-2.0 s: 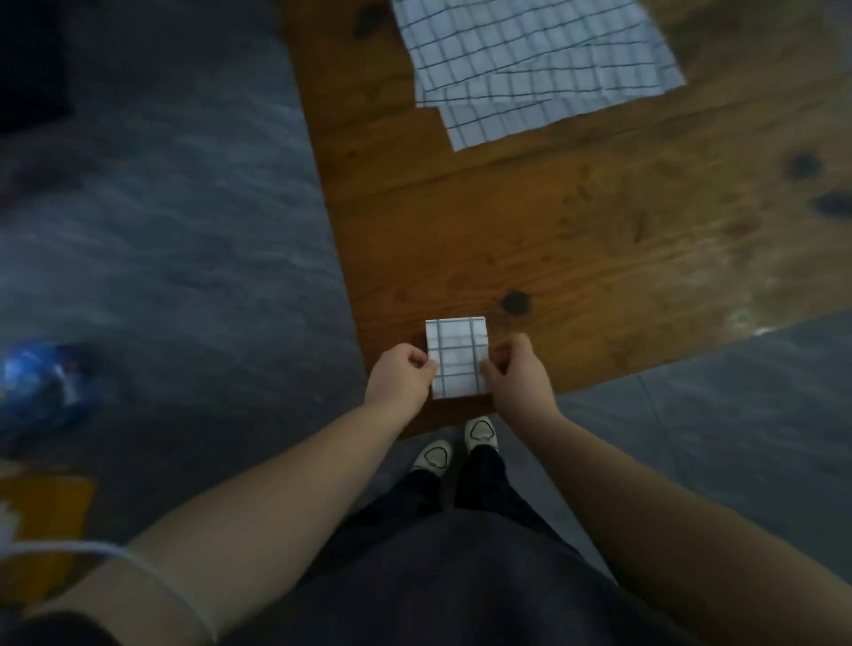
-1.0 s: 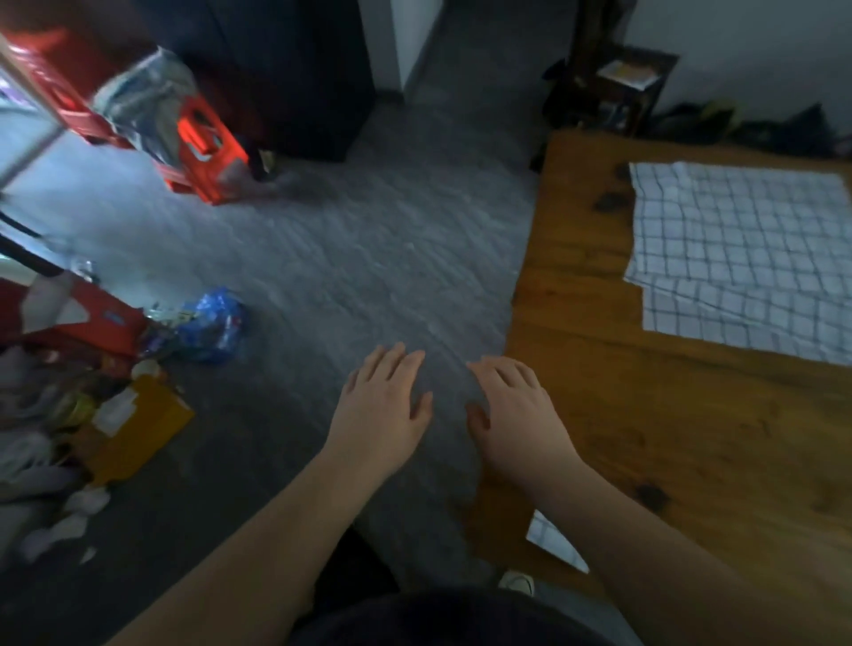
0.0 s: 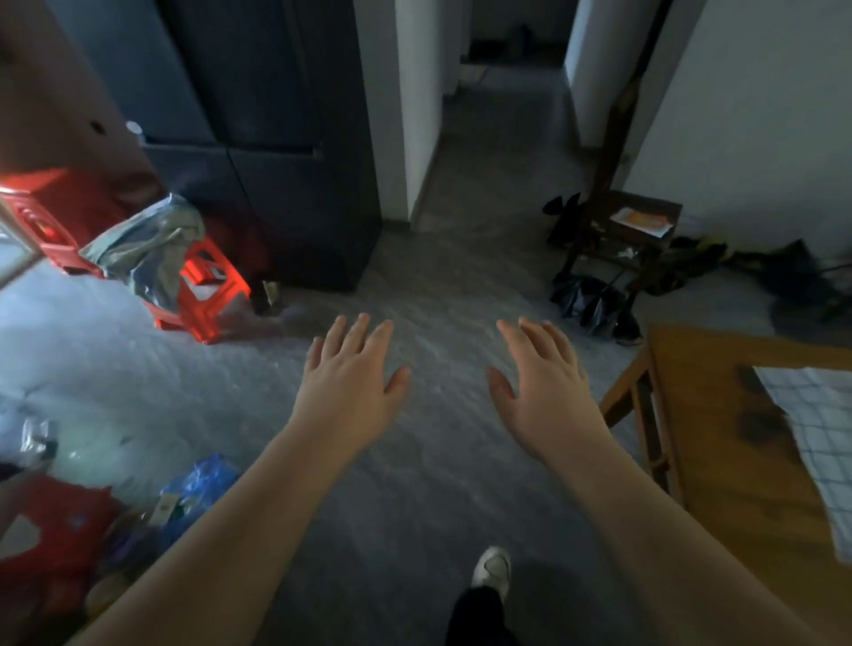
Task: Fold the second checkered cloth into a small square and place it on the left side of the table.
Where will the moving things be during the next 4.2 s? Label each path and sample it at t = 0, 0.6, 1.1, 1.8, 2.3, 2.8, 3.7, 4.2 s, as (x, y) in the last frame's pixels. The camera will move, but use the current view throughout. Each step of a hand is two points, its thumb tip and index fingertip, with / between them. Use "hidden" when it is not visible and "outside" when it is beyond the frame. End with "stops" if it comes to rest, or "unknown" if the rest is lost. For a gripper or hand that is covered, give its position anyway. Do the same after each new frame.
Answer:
white checkered cloth: (819, 433) (819, 433) (819, 433) (819, 433) (819, 433) (819, 433) outside outside
left hand: (406, 363)/(383, 313) (521, 152)/(506, 123) (546, 93)/(542, 75) (703, 90)/(710, 75) outside outside outside outside
right hand: (489, 367)/(508, 317) (576, 170)/(592, 146) (587, 109)/(609, 95) (734, 109)/(762, 102) outside outside outside/(851, 398) outside

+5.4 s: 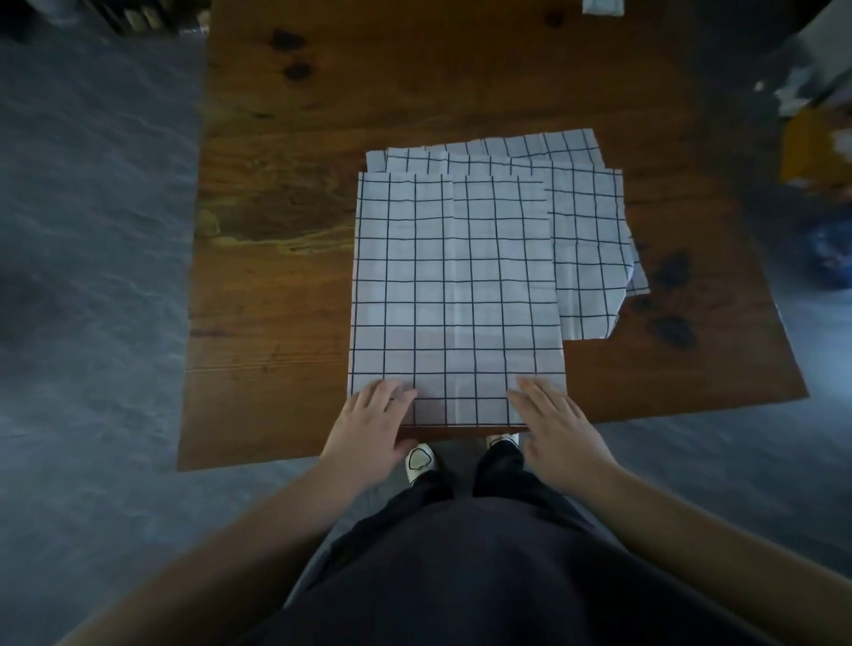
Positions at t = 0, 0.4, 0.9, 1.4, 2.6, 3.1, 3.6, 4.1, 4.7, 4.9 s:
white checkered cloth: (457, 296) (455, 312) (450, 303) (449, 269) (446, 255) (443, 257) (441, 256) (454, 262) (492, 258) (535, 219)
left hand: (417, 437)/(413, 385) (385, 456)/(398, 419) (379, 387)/(386, 383) (372, 239)/(373, 243) (414, 330)/(423, 308) (404, 340)/(412, 305) (417, 332)/(423, 295) (432, 313)/(439, 300) (467, 205)/(471, 214) (517, 132)/(522, 137)
right hand: (524, 430)/(512, 382) (543, 439)/(518, 402) (554, 384)/(542, 380) (527, 227)/(521, 231) (528, 304)/(533, 281) (541, 289)/(538, 290) (538, 300)/(543, 273) (545, 295)/(538, 280) (642, 215)/(651, 185) (702, 138)/(746, 38)

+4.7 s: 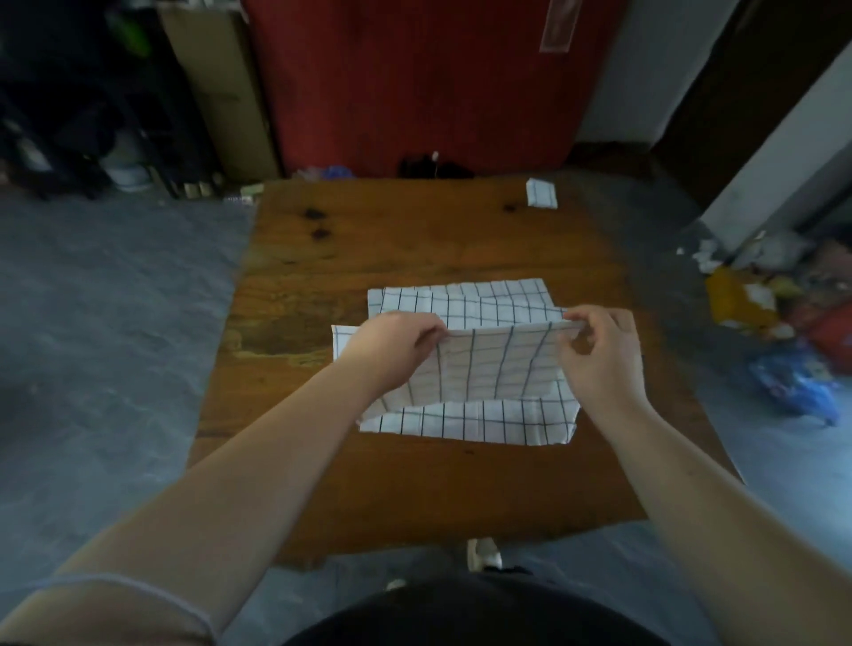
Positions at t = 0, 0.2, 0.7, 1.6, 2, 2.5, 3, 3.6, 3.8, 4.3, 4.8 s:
white checkered cloth: (459, 365) (486, 337) (554, 216) (715, 55) (750, 35) (715, 32) (714, 49) (705, 98) (734, 106) (734, 93) (718, 51)
left hand: (439, 327)/(443, 333) (467, 283)/(472, 286) (628, 79)/(608, 94) outside outside outside outside outside outside outside outside
right hand: (559, 336)/(562, 317) (578, 290)/(588, 242) (621, 101)/(612, 121) outside outside outside outside outside outside outside outside

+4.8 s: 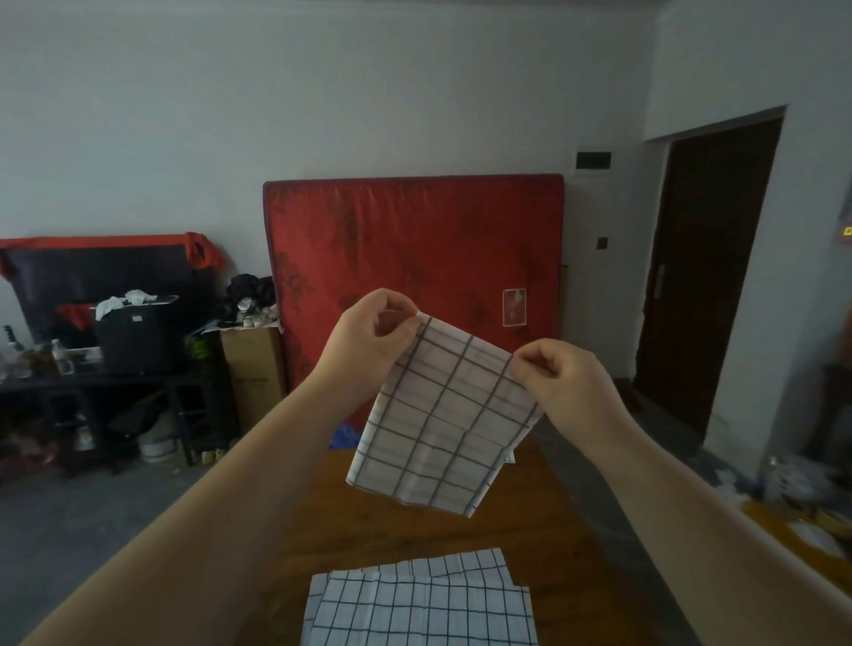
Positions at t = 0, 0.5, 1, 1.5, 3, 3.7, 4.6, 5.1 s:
white checkered cloth: (443, 416) (465, 430) (462, 421) (436, 444) (470, 416) (452, 425) (418, 423) (442, 434)
left hand: (417, 317)/(419, 313) (419, 328)/(426, 324) (410, 327)/(415, 318) (446, 345)/(445, 335) (383, 379)/(390, 387) (403, 366)/(411, 356) (389, 357)/(411, 361) (421, 357)/(433, 346)
right hand: (509, 360)/(502, 364) (526, 360)/(522, 349) (542, 355)/(530, 356) (476, 363)/(475, 344) (507, 307)/(498, 313) (474, 324)/(468, 331) (439, 400)/(431, 403) (450, 367)/(444, 363)

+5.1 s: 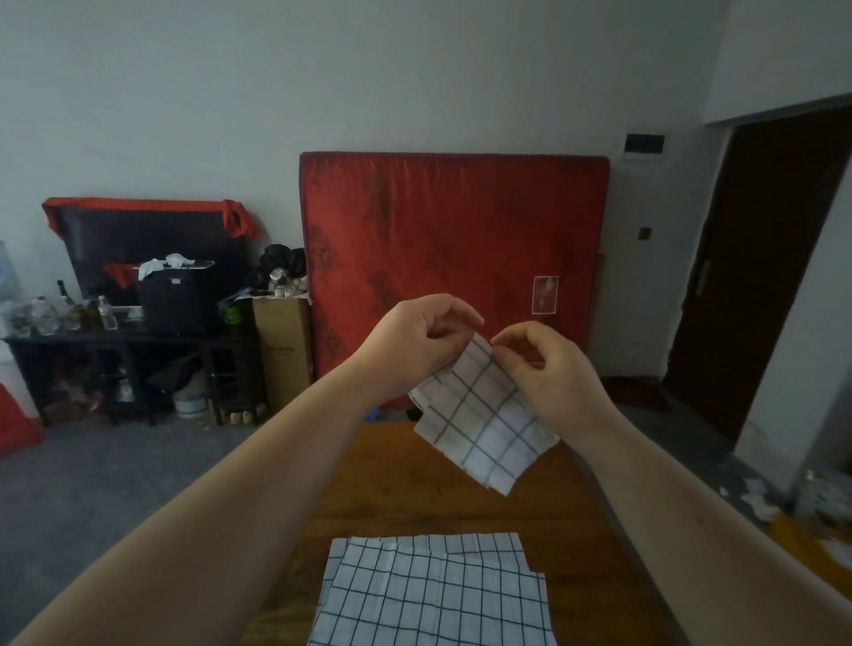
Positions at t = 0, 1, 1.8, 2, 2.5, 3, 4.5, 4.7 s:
white checkered cloth: (482, 416) (504, 432) (503, 422) (503, 432) (506, 432) (483, 424) (431, 380) (436, 407)
left hand: (465, 335)/(479, 325) (477, 356)/(482, 354) (446, 364)/(453, 366) (442, 368)/(446, 370) (449, 362)/(459, 363) (441, 356)/(451, 360) (399, 290)/(403, 298) (426, 312)/(428, 319)
right hand: (494, 347)/(489, 342) (510, 345)/(504, 352) (527, 346)/(517, 348) (525, 348)/(514, 352) (525, 343)/(516, 350) (519, 362)/(503, 364) (537, 395)/(525, 404) (537, 373)/(518, 370)

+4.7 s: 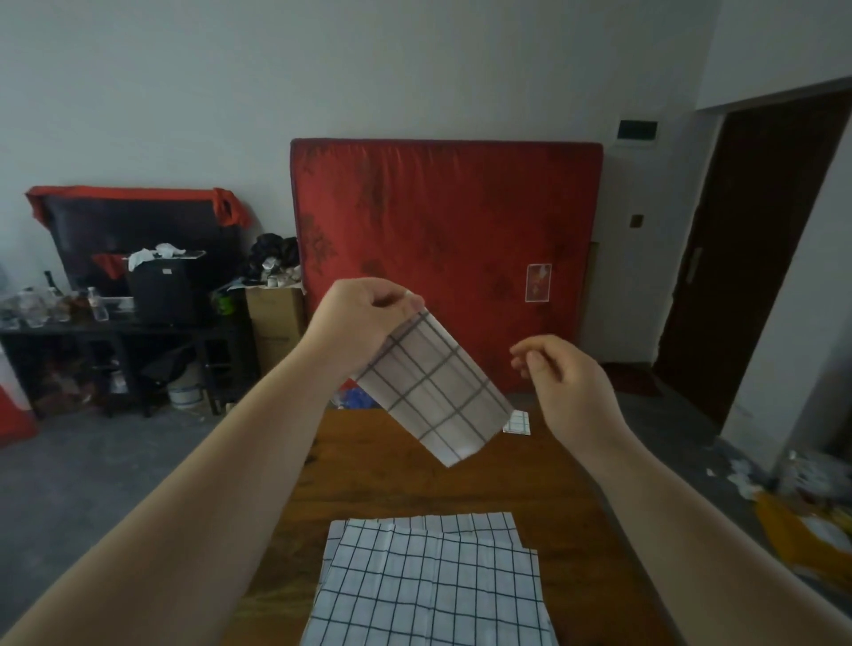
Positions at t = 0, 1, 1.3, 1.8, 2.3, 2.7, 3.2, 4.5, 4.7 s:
white checkered cloth: (431, 386) (449, 409) (460, 402) (484, 367) (486, 403) (480, 404) (477, 398) (503, 413) (496, 418)
left hand: (420, 294)/(422, 301) (441, 314)/(445, 323) (453, 329)/(457, 332) (461, 380)/(463, 360) (447, 364)/(455, 357) (443, 361)/(446, 357) (435, 350)/(441, 353) (470, 361)/(474, 362) (469, 361)/(473, 364)
right hand: (529, 353)/(510, 350) (478, 379)/(470, 366) (490, 373)/(480, 380) (527, 348)/(511, 349) (529, 364)/(518, 351) (524, 375)/(516, 366) (513, 364)/(507, 369) (529, 357)/(520, 362) (521, 359)/(510, 361)

